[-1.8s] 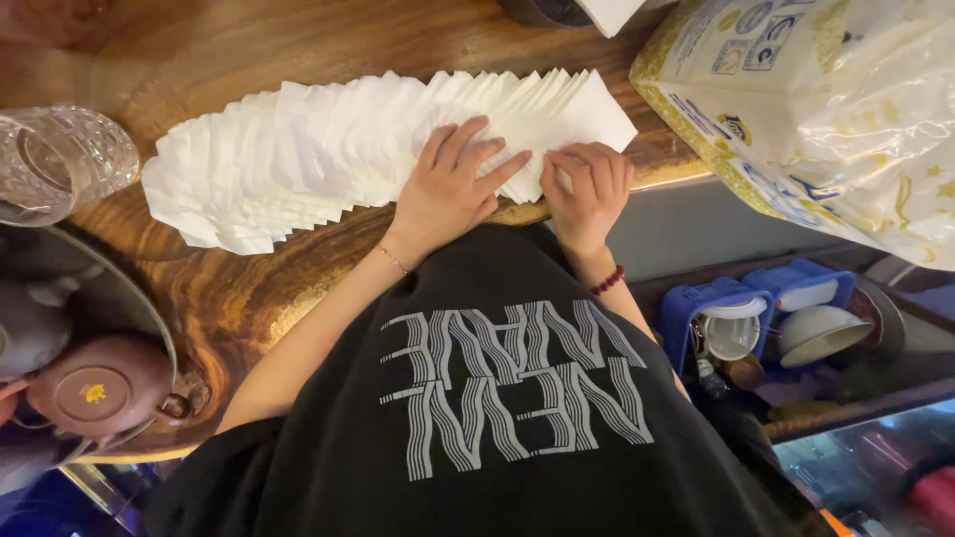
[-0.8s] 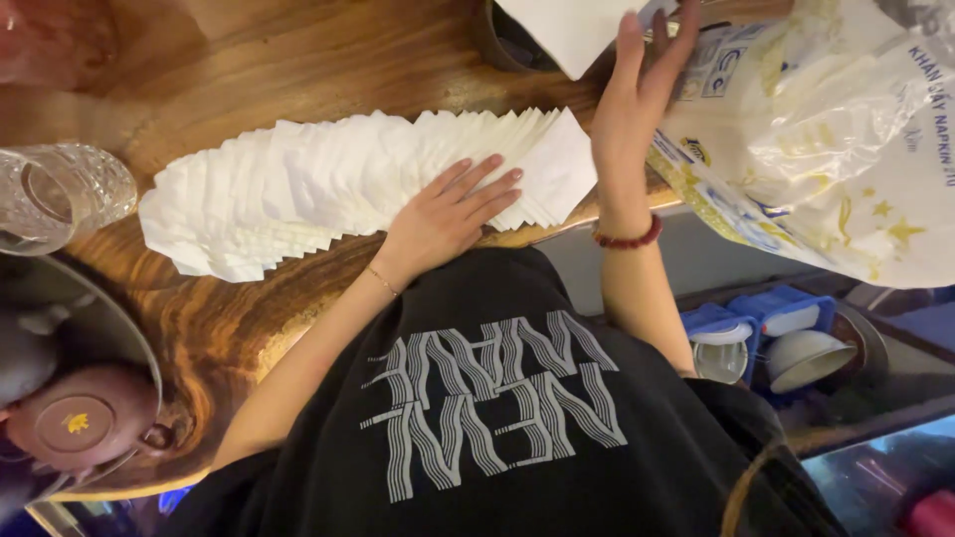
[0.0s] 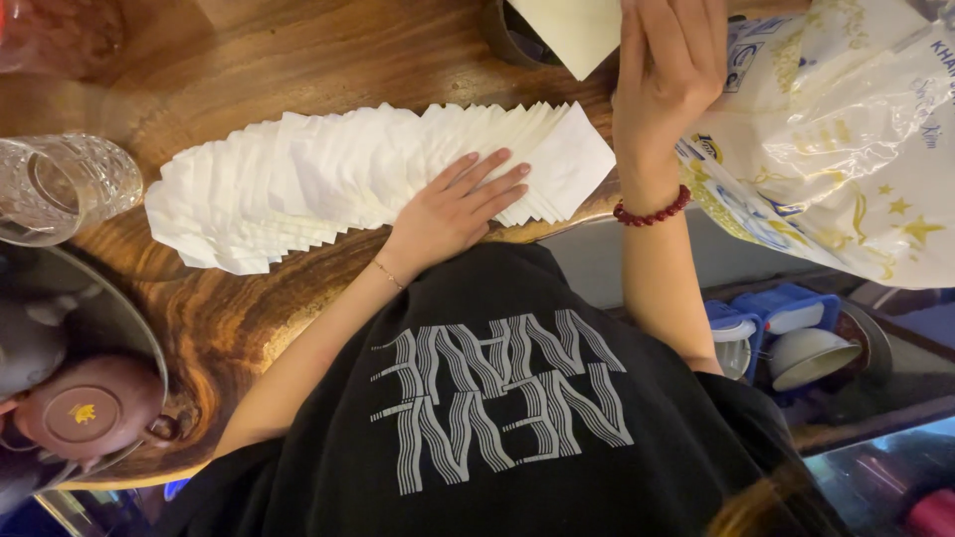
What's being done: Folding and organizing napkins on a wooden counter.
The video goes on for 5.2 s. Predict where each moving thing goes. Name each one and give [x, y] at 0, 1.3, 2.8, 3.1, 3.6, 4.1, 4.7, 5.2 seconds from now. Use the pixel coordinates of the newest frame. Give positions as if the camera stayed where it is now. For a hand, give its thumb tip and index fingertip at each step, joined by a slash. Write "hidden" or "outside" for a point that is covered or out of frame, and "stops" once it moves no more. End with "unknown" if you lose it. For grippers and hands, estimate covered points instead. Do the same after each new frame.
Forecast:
white paper napkin: [577, 30] [583, 169] [577, 152] [578, 153] [580, 154] [586, 155] [593, 148] [597, 151]
right hand: outside [624, 173]/[632, 163] [540, 185]/[540, 172] [540, 184]/[541, 172] [583, 178]/[588, 171] [546, 184]/[551, 174] [568, 174]/[573, 171] [560, 177]/[567, 173]

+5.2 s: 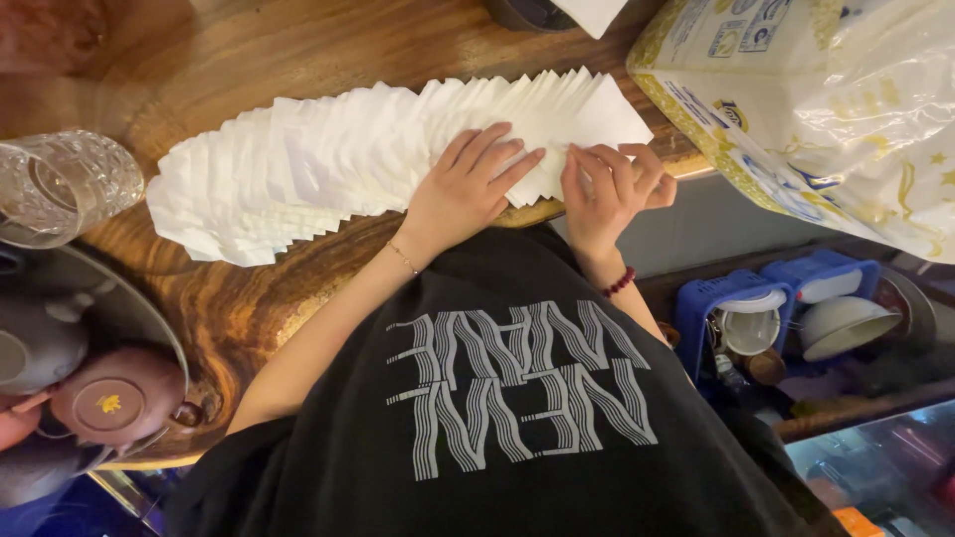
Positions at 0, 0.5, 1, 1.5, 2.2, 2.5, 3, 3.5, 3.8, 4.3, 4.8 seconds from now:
white paper napkin: [607, 125] [608, 124] [606, 130] [613, 124] [606, 146] [606, 146] hidden hidden hidden hidden hidden
white paper napkin: [592, 13] [592, 13] [592, 13] [592, 13] outside [640, 37] [630, 131] [627, 127] stops
left hand: [500, 189]/[540, 149] [502, 190]/[543, 149] [500, 188]/[549, 151] [504, 192]/[551, 152] [512, 202]/[556, 144] [514, 200]/[558, 143] [520, 189]/[568, 141] stops
right hand: [568, 155]/[575, 151] [568, 153]/[576, 150] [625, 148]/[628, 149] [563, 159]/[571, 155] outside [692, 64]/[717, 65] [639, 159]/[707, 137] [579, 158]/[591, 147] [582, 158]/[589, 146] [607, 157]/[616, 154] [588, 150]/[597, 150]

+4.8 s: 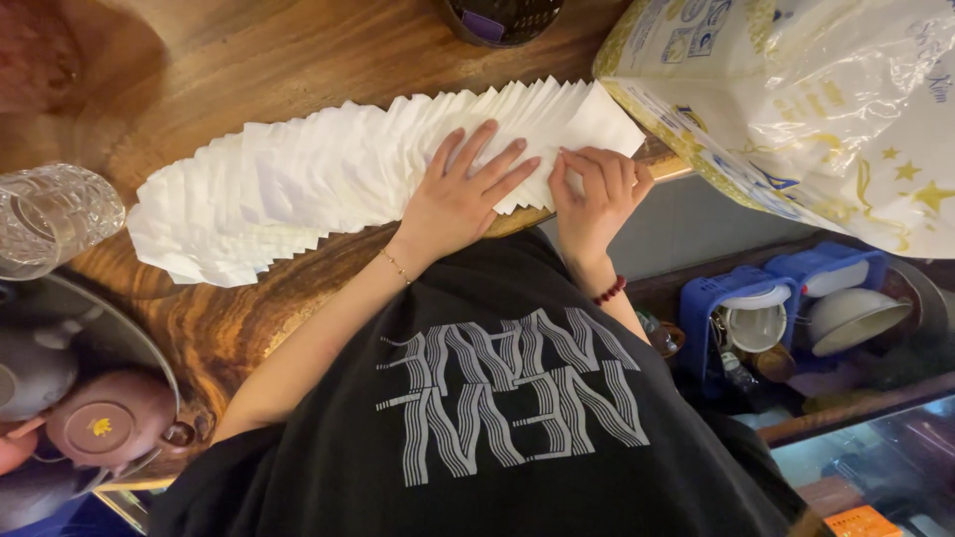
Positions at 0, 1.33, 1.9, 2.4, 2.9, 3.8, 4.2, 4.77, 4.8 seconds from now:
white and gold napkin package: [798, 104] [798, 104] [798, 104] [901, 94] [919, 86] outside stops
white paper napkin: [600, 128] [606, 130] [600, 149] stops
white paper napkin: hidden hidden hidden outside outside outside [675, 108] [763, 165] [775, 160]
left hand: [495, 204]/[538, 157] [507, 197]/[545, 168] [535, 212]/[551, 152] [522, 208]/[562, 152] [515, 214]/[558, 157] stops
right hand: [557, 158]/[564, 158] [559, 159]/[567, 153] [731, 202]/[794, 203] outside unknown

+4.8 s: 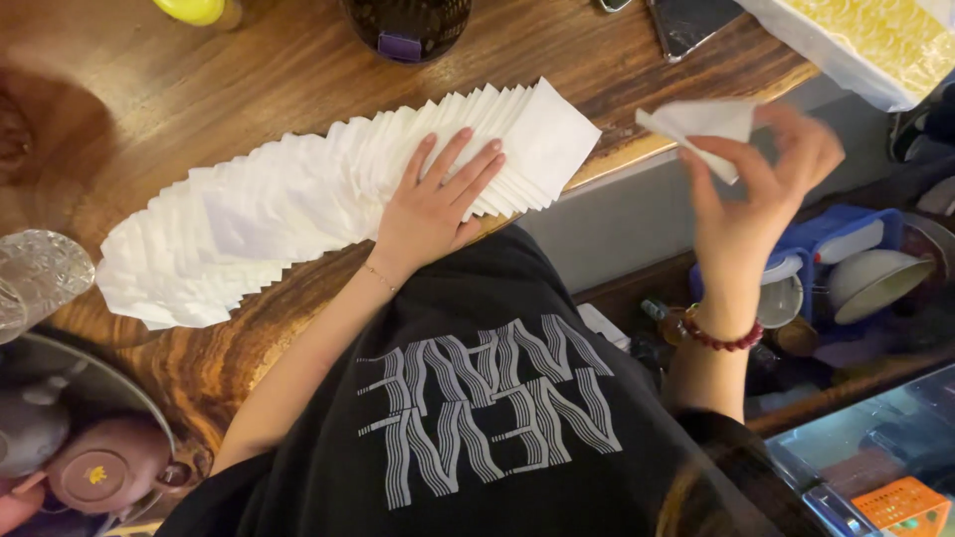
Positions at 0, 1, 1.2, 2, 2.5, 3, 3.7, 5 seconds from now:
fanned row of white napkins: [331, 194] [331, 194] [331, 194] [324, 191] [331, 188] [352, 184] [396, 165] [427, 157]
white paper napkin: [701, 128] [552, 142] [543, 144] hidden hidden hidden hidden hidden
left hand: [477, 220]/[501, 154] [472, 226]/[494, 157] [472, 228]/[494, 158] [224, 286]/[130, 300] [179, 286]/[101, 278] [195, 256]/[96, 256] [261, 219]/[199, 203] [342, 156]/[255, 125]
right hand: [680, 162]/[696, 151] [535, 122]/[540, 99] [535, 126]/[551, 83] [446, 220]/[450, 184] [293, 299]/[224, 264] [301, 299]/[232, 262] [354, 270]/[309, 217] [399, 238]/[385, 220]

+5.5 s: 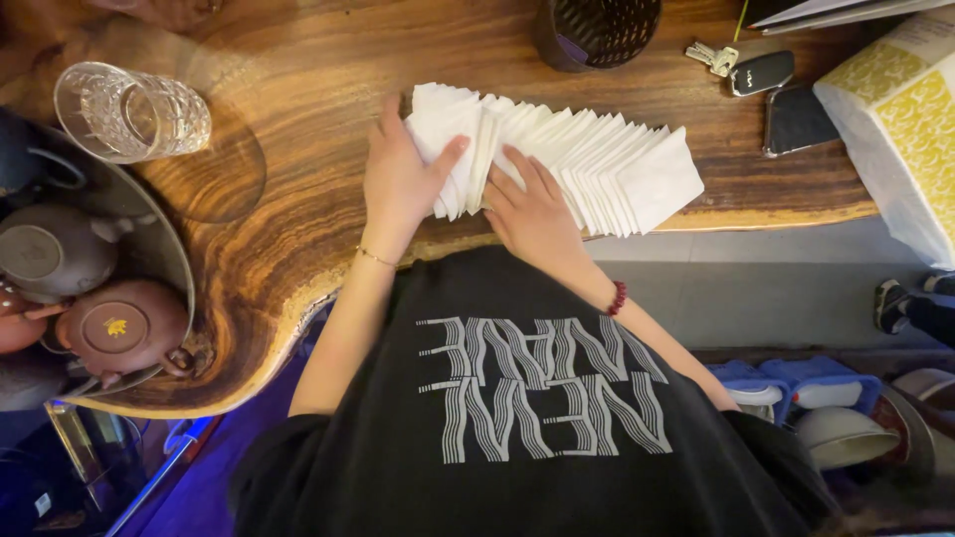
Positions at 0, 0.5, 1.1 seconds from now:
fanned row of white napkins: [545, 154] [582, 165] [599, 162]
left hand: [464, 143]/[392, 87] [498, 141]/[483, 90] [530, 158]/[525, 93]
right hand: [490, 212]/[483, 181] [534, 232]/[534, 214] [531, 230]/[545, 191]

